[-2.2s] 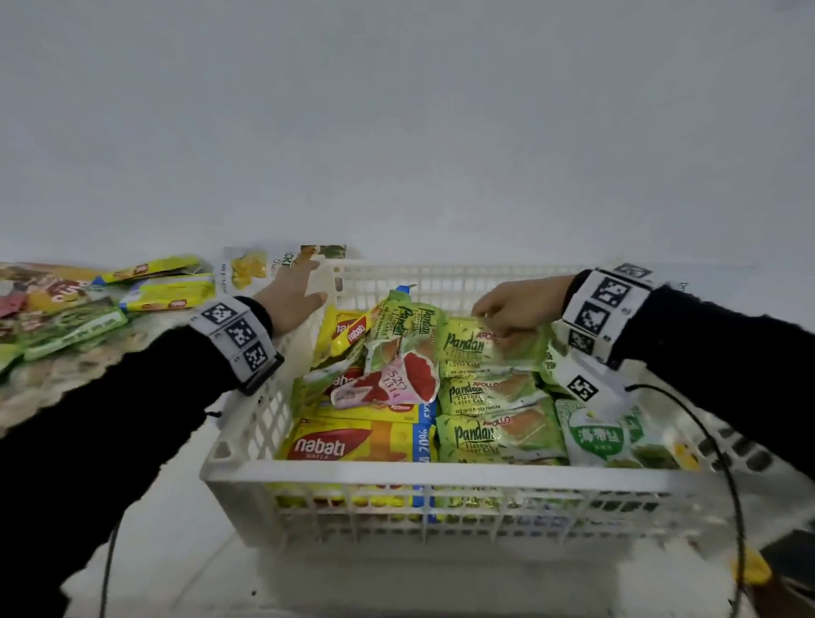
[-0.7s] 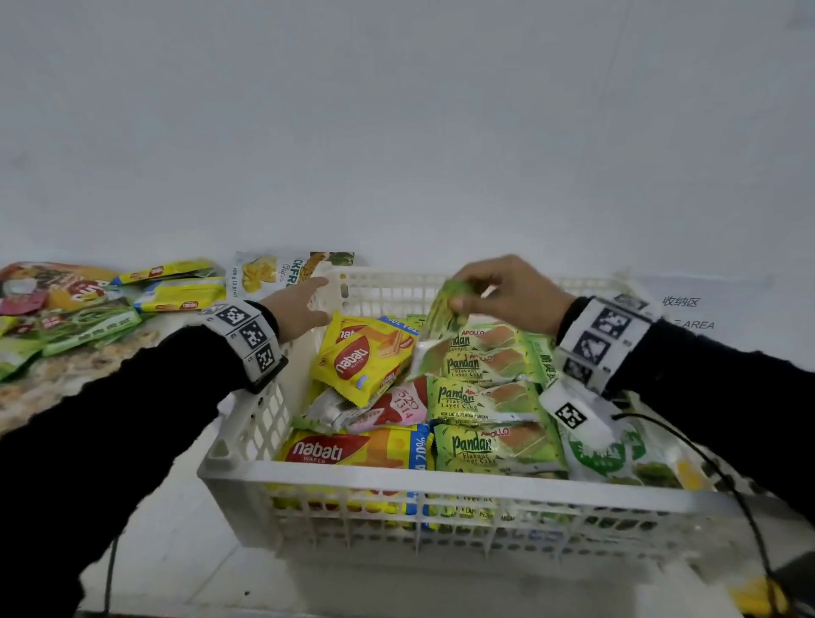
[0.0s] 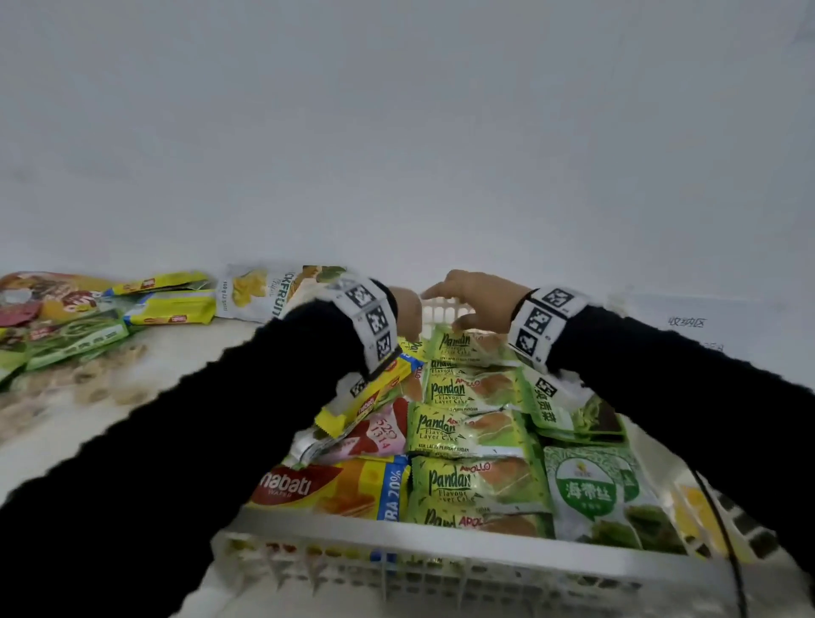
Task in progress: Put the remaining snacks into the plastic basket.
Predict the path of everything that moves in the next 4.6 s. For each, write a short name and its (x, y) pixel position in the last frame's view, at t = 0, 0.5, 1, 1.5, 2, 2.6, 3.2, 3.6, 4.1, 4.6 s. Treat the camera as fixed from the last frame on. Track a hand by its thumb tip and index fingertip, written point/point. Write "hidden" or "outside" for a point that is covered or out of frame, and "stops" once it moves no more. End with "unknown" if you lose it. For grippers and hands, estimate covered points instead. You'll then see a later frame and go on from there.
green Pandan cake packet: hidden hidden (403, 342) (472, 356) (485, 389) (500, 390) (499, 391) (472, 389) hidden hidden
yellow Nabati wafer packet: (365, 398) (365, 398) (365, 398) (365, 398) (365, 398) (365, 398) (365, 398) (365, 398) (321, 416) (334, 351)
left hand: (417, 336)/(412, 327) (420, 350)/(421, 335) (396, 313)/(386, 303) (467, 338)/(471, 322) (446, 392)/(476, 357) (471, 436)/(499, 372) (472, 422)/(494, 362) (378, 234)/(374, 205) (310, 316)/(304, 292) (301, 312)/(304, 290)
right hand: (453, 324)/(425, 296) (457, 377)/(450, 337) (458, 340)/(452, 316) (525, 309)/(522, 288) (520, 317)/(521, 288) (518, 325)/(522, 291) (518, 328)/(521, 288) (470, 328)/(450, 276) (390, 421)/(309, 377) (334, 385)/(332, 319)

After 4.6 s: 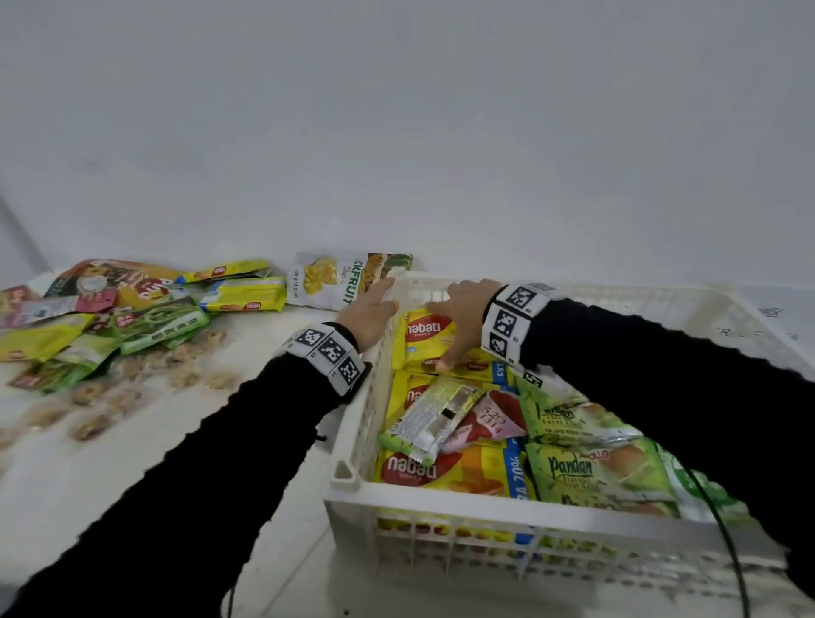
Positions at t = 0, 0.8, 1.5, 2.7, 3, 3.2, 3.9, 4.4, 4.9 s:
green Pandan cake packet: (430, 418) (426, 425) (561, 379) (596, 394) (575, 381) (595, 422) stops
yellow Nabati wafer packet: (439, 338) (452, 349) stops
red and pink jelly pouch: (490, 419) (490, 419) (490, 419) (490, 419) (490, 419) (490, 419) (473, 429) (630, 303) (655, 389)
right hand: (438, 371)/(422, 306) (457, 438)/(413, 403) (576, 388)/(563, 349) (574, 407)/(534, 379) (548, 415)/(525, 370) (564, 452)/(519, 381) (486, 418)/(460, 404) (644, 291)/(637, 282) (660, 377)/(661, 365)

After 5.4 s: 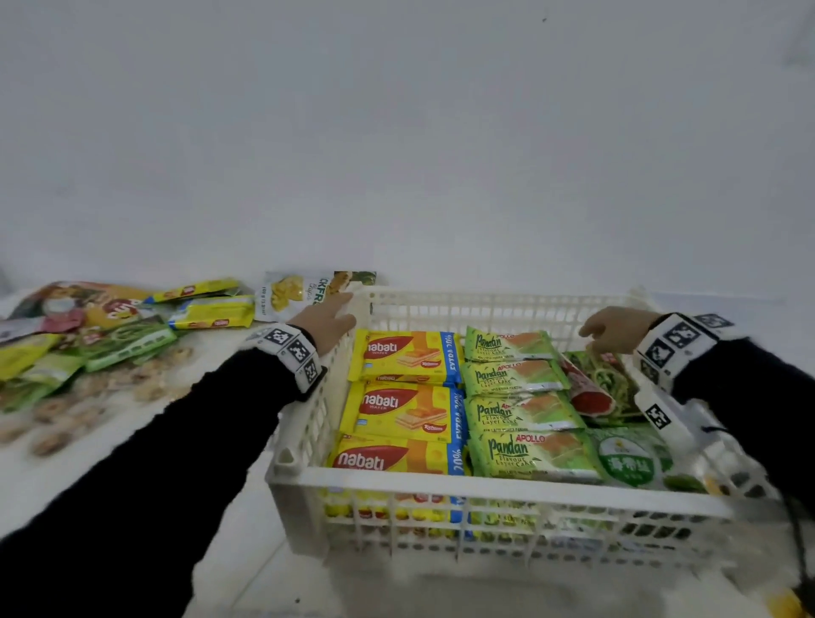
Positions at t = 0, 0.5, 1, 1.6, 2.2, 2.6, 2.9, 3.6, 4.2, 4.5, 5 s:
yellow Nabati wafer packet: (195, 289) (195, 289) (195, 289) (195, 289) (195, 289) (193, 294) (199, 292) (197, 294) (176, 288) (162, 268) (238, 209)
yellow Nabati wafer packet: (23, 356) (23, 356) (23, 356) (23, 356) (23, 356) (23, 356) (8, 357) outside outside outside outside
green vegetable snack pouch: hidden hidden hidden (35, 386) (35, 386) (35, 386) (45, 379) (49, 372) outside outside outside
green and white seaweed pouch: hidden hidden hidden hidden hidden hidden hidden hidden hidden (145, 314) (164, 284)
yellow Nabati wafer packet: (213, 312) (213, 312) (213, 312) (213, 312) (213, 312) (207, 316) (205, 308) (191, 305) (113, 280) (51, 261) (34, 154)
left hand: (353, 315)/(347, 292) (300, 302)/(304, 284) (39, 402)/(48, 359) outside (14, 423)/(72, 358) (18, 418)/(71, 359) (25, 407)/(67, 356) (43, 394)/(62, 360) outside outside outside
right hand: (587, 344)/(581, 329) (465, 317)/(453, 292) (117, 345)/(115, 281) (134, 345)/(116, 282) (220, 344)/(188, 288) (227, 338)/(182, 289) (213, 320)/(191, 285) (203, 307)/(194, 286) (157, 290)/(171, 276) (109, 268)/(138, 261) (173, 210)/(186, 196)

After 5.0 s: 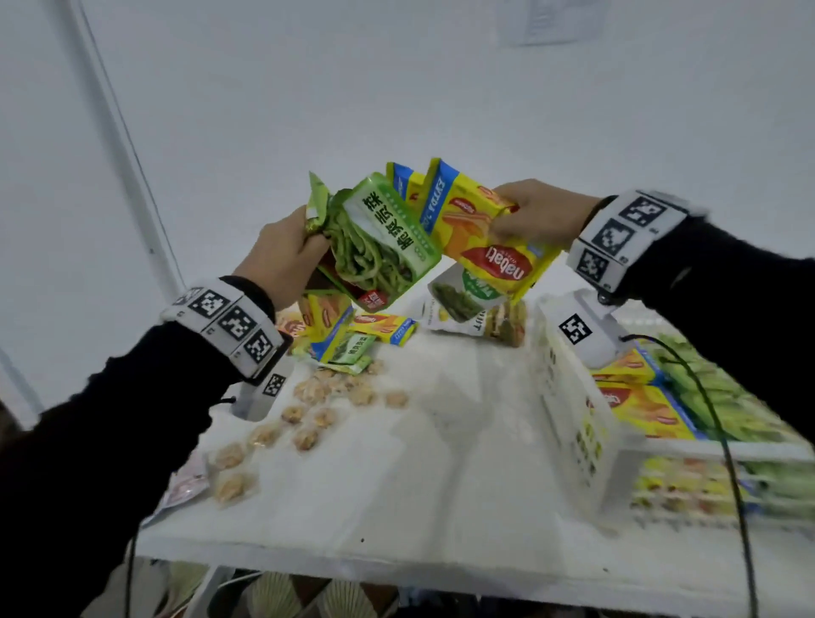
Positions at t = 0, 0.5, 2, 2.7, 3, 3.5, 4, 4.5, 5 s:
yellow Nabati wafer packet: (484, 232) (774, 241) outside (780, 249) (678, 351) (678, 385) (707, 375) (696, 399) (734, 342)
yellow Nabati wafer packet: (327, 319) (750, 296) (797, 388) stops
green vegetable snack pouch: (376, 242) (792, 207) outside stops
green vegetable snack pouch: hidden (711, 242) outside stops
yellow Nabati wafer packet: (414, 194) (727, 168) outside stops
left hand: (320, 230)/(323, 234) (625, 222)/(651, 230) (633, 267)/(589, 275) (554, 324)/(538, 306) (560, 319)/(547, 308) (551, 324)/(539, 304) (550, 325)/(539, 304) (553, 324)/(540, 304) (552, 328)/(532, 314)
right hand: (495, 231)/(485, 221) (756, 250)/(741, 243) outside (745, 216)/(732, 207) (617, 320)/(606, 322) (639, 402)/(582, 362) (631, 356)/(604, 344) (659, 422)/(574, 392) (644, 364)/(613, 317)

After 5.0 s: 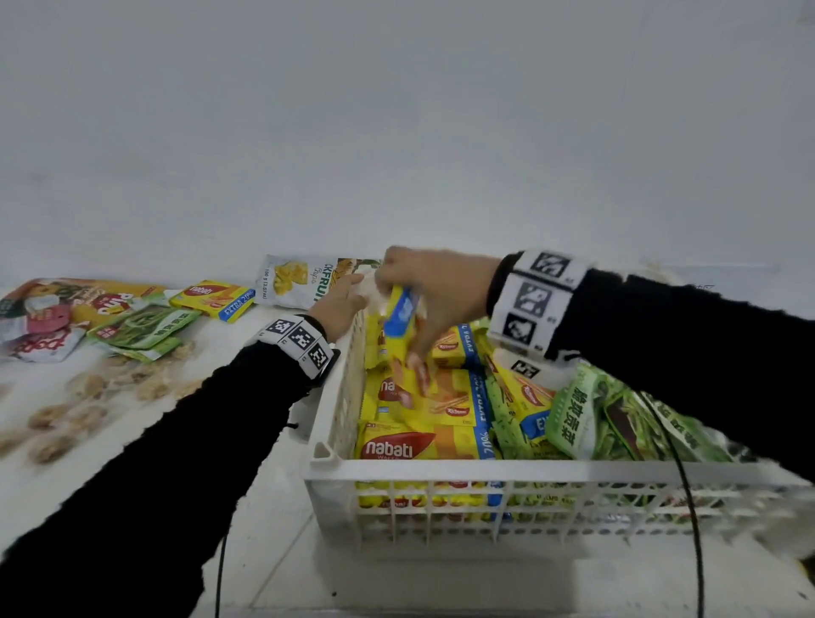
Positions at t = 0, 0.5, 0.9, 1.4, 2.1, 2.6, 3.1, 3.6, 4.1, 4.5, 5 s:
yellow Nabati wafer packet: (407, 350) (419, 365) (412, 379) (420, 390) (415, 383) stops
yellow Nabati wafer packet: (525, 395) hidden hidden hidden (524, 384) (470, 351) (433, 424) (429, 448) stops
green vegetable snack pouch: (669, 427) (669, 427) (669, 427) (669, 427) (669, 427) (669, 427) (669, 427) (669, 427) (669, 427) (740, 424) (707, 420)
left hand: (370, 305)/(361, 287) (361, 298)/(363, 277) (361, 297)/(361, 276) (361, 298)/(362, 275) (362, 298)/(363, 277) (361, 298)/(363, 277) (361, 299)/(364, 278) (368, 296)/(366, 280) (556, 270)/(544, 269) (664, 418)/(637, 383) (603, 422)/(589, 386)
right hand: (397, 359)/(380, 301) (440, 336)/(479, 336) (458, 415)/(405, 352) (445, 408)/(402, 356) (517, 350)/(465, 345) (463, 289)/(437, 295) (439, 423)/(391, 373) (435, 395)/(406, 358) (698, 291)/(683, 264) (684, 323)/(676, 277) (683, 318)/(671, 275)

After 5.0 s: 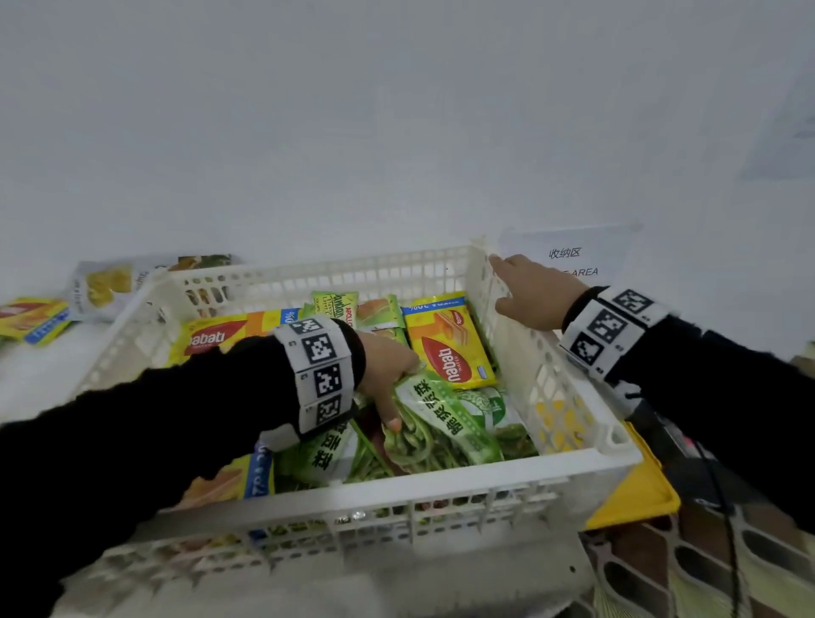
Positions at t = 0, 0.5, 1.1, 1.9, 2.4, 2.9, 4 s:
green vegetable snack pouch: (436, 423) (474, 358) (479, 428) (470, 450) (470, 450) hidden hidden
green vegetable snack pouch: (334, 455) (334, 455) (334, 455) (361, 437) (468, 377) (477, 428) (474, 414)
left hand: (404, 419)/(406, 378) (453, 313)/(458, 310) (461, 393)/(485, 372) (378, 428)/(408, 377) (468, 343)/(481, 318) (500, 410)/(506, 358) (386, 347)/(380, 334)

